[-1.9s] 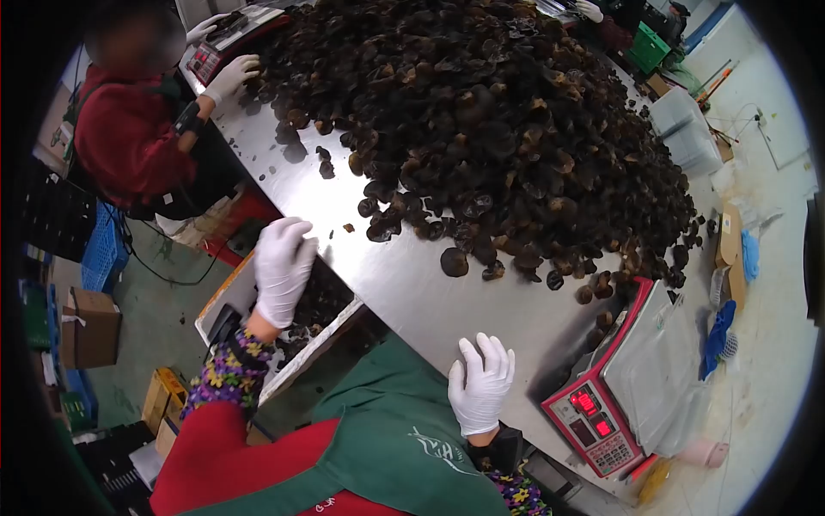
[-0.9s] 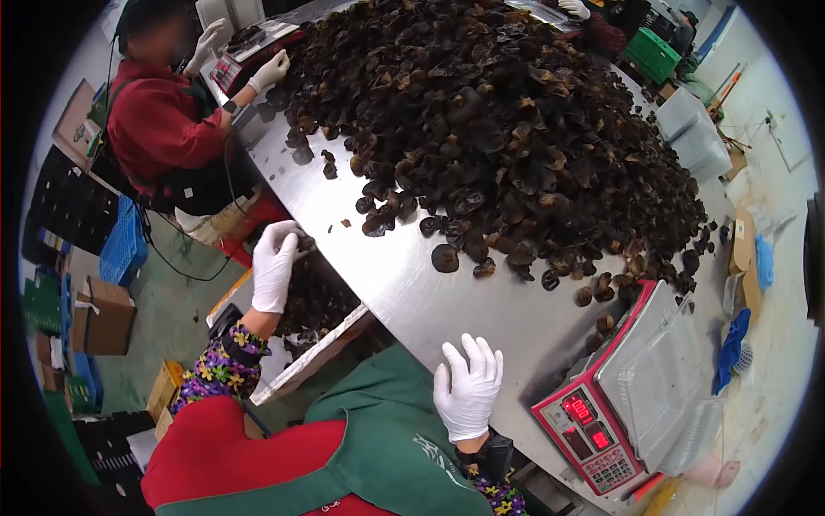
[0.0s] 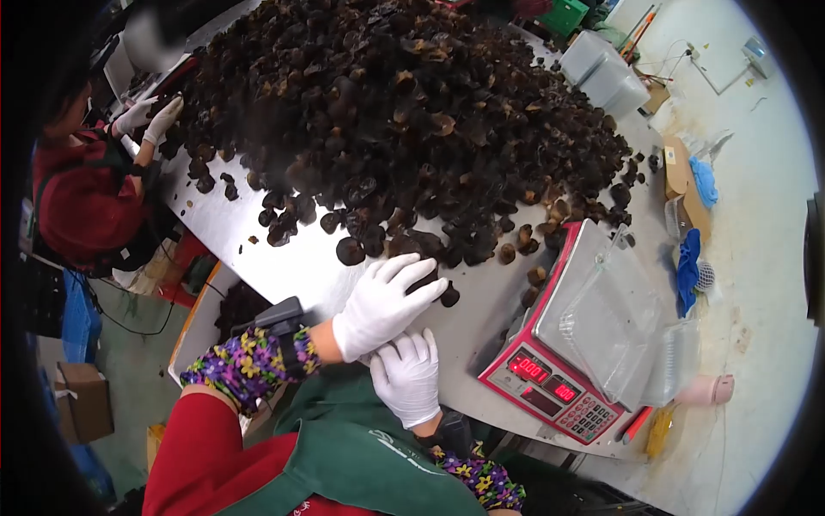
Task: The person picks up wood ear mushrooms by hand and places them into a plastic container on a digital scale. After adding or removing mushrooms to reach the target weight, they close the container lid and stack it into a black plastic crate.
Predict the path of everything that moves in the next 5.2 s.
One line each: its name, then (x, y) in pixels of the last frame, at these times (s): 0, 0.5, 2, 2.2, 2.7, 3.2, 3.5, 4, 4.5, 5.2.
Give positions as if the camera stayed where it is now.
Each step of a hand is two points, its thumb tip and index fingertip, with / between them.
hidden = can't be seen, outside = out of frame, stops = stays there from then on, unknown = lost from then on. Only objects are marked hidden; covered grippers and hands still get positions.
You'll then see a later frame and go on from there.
large handful of wood ear mushrooms: (425, 268) (391, 288) (408, 286) (414, 283) (414, 284) (398, 295) (398, 295) (403, 290) (421, 296) (420, 293)
small brown mushroom piece: hidden hidden hidden hidden hidden (372, 255) (235, 271) hidden hidden hidden
left hand: (417, 302)/(438, 283) (343, 281)/(342, 258) (414, 302)/(424, 279) (426, 298)/(428, 288) (430, 306)/(431, 296) (366, 253)/(374, 249) (234, 274)/(228, 263) (394, 282)/(392, 242) (455, 252)/(465, 198) (398, 253)/(402, 243)
right hand: (376, 359)/(378, 341) (383, 358)/(381, 337) (440, 349)/(452, 317) (438, 350)/(452, 317) (433, 351)/(448, 318) (431, 351)/(444, 319) (396, 351)/(411, 316) (407, 324)/(425, 293) (405, 336)/(439, 294) (409, 338)/(440, 306)

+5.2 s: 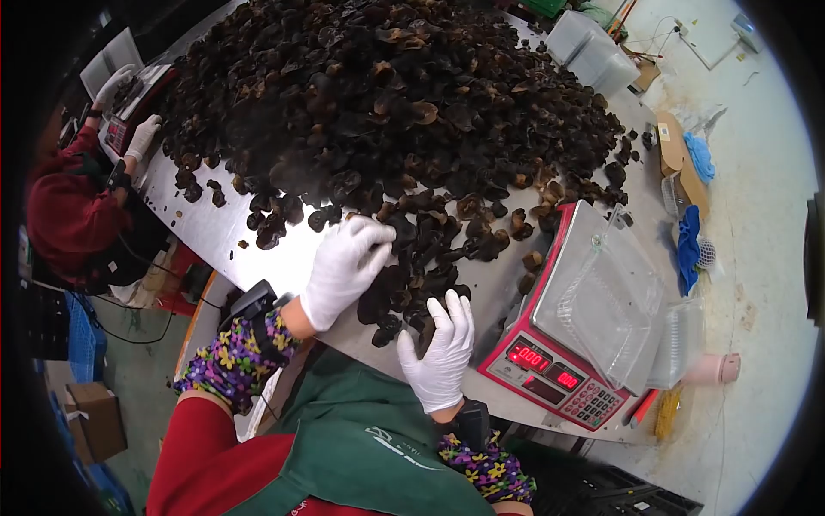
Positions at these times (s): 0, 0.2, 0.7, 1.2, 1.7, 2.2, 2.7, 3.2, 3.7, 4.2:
large handful of wood ear mushrooms: (412, 286) (411, 285) (405, 288) (404, 286) (403, 284) (417, 297) (419, 266) (411, 307) (534, 303) (624, 324)
left hand: (387, 248)/(390, 237) (399, 192)/(408, 179) (409, 207)/(406, 197) (432, 215)/(429, 209) (385, 223)/(391, 215) (408, 336)/(408, 263) (425, 284)/(421, 224) (423, 313)/(419, 289) (563, 283)/(562, 274) (640, 303)/(647, 265)

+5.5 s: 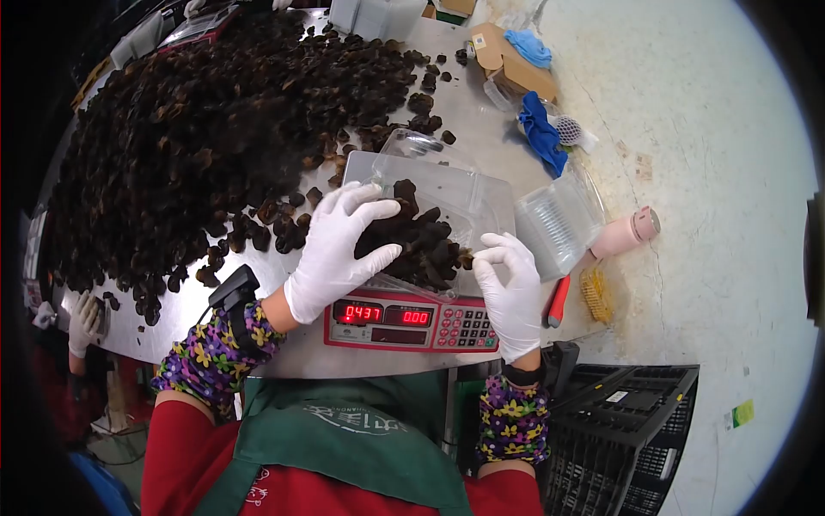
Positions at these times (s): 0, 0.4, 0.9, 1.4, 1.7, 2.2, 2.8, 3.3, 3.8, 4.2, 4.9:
clear plastic clamshell container: (423, 226) (412, 229) stops
small bunch of wood ear mushrooms: hidden (217, 263) (217, 263) (227, 256) (229, 241) (261, 196) (388, 220) (391, 215) (391, 215) (391, 215) hidden
left hand: (386, 253)/(397, 211) (314, 307)/(324, 293) (188, 324)/(177, 309) (233, 272)/(222, 251) (230, 248)/(224, 241) (264, 205)/(260, 194) (366, 257)/(376, 211) (354, 234)/(353, 190) (334, 252)/(318, 207) (343, 264)/(327, 204) (363, 231)/(351, 205)
right hand: (473, 264)/(478, 263) (430, 300)/(425, 286) (484, 292)/(479, 283) (496, 311)/(492, 300) (484, 302)/(484, 290) (504, 310)/(502, 297) (505, 305)/(505, 295) (435, 292)/(439, 280) (485, 290)/(485, 274) (499, 278)/(497, 262) (479, 231)/(464, 225)

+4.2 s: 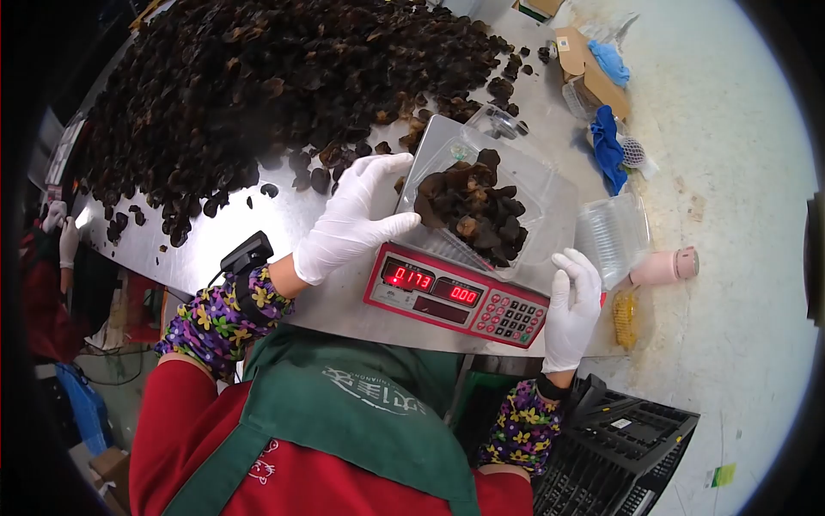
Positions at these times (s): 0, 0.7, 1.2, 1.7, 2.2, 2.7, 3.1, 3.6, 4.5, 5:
clear plastic clamshell container: (478, 203) (478, 205) (487, 205) (491, 202) (489, 207) (487, 205) (504, 225) (687, 481) outside hidden
large handful of wood ear mushrooms: (472, 209) (472, 209) (485, 205) (488, 203) (487, 207) (484, 205) (502, 225) (689, 489) hidden hidden
left hand: (410, 222)/(408, 157) (433, 195)/(424, 167) (428, 191)/(428, 186) (446, 209)/(431, 175) (431, 180)/(431, 179) (423, 219)/(422, 200) (431, 256)/(425, 232) (494, 330)/(507, 309) (451, 269)/(458, 264) (459, 310)/(467, 307)
right hand: (558, 275)/(559, 259) (555, 223)/(539, 214) (518, 264)/(545, 243) (511, 263)/(530, 222) (512, 269)/(522, 235) (529, 265)/(526, 254) (533, 287)/(541, 277) outside outside outside

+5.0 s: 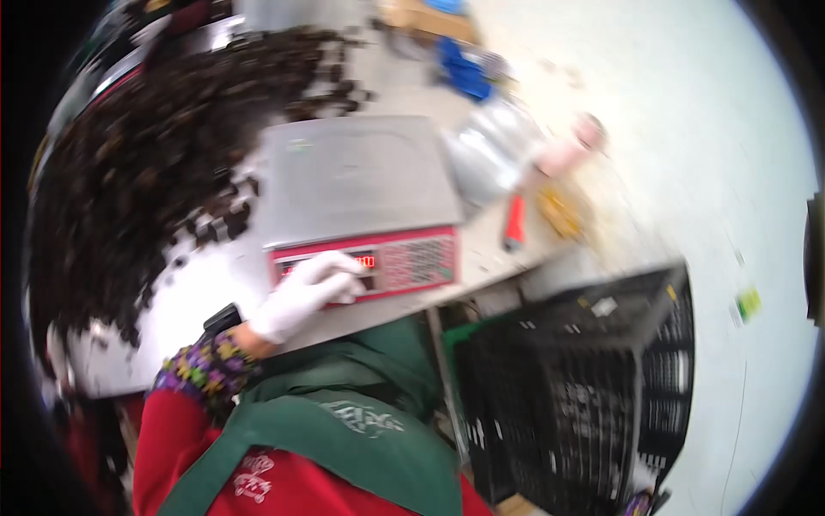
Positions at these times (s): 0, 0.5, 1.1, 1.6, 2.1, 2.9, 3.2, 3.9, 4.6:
clear plastic clamshell container: hidden hidden (498, 147) (495, 143) (488, 147) (352, 177) stops
loose cluster of wood ear mushrooms: hidden (243, 220) (246, 222) (244, 257) (232, 262) stops

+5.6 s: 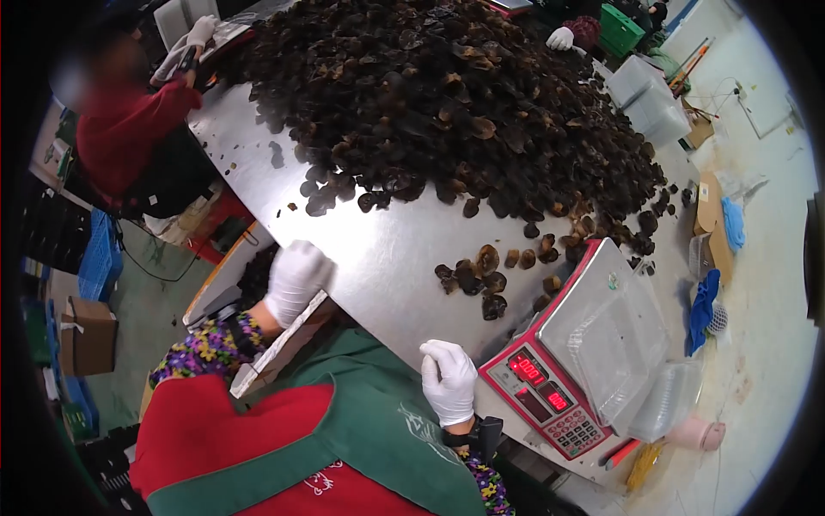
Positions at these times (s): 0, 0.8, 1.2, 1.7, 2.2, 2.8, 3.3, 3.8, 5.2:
wood ear mushroom piece: hidden hidden hidden (400, 267) (408, 286) (412, 288) (272, 255) hidden hidden
loose cluster of wood ear mushrooms: (477, 279) (477, 279) (471, 279) (458, 273) (458, 273) (458, 273) (458, 273) (456, 272) (455, 292)
left hand: (327, 264)/(318, 262) (531, 193)/(537, 161) (472, 259)/(478, 243) (372, 273)/(375, 256) (405, 303)/(412, 274) (405, 295)/(416, 279) (279, 261)/(277, 240) (436, 264)/(440, 209) (478, 186)/(488, 183)
right hand: (429, 356)/(426, 349) (427, 356)/(427, 347) (426, 356)/(427, 346) (425, 356)/(425, 345) (425, 354)/(424, 343) (429, 344)/(429, 331) (431, 343)/(431, 331) (429, 310)/(491, 281) (432, 316)/(474, 286)

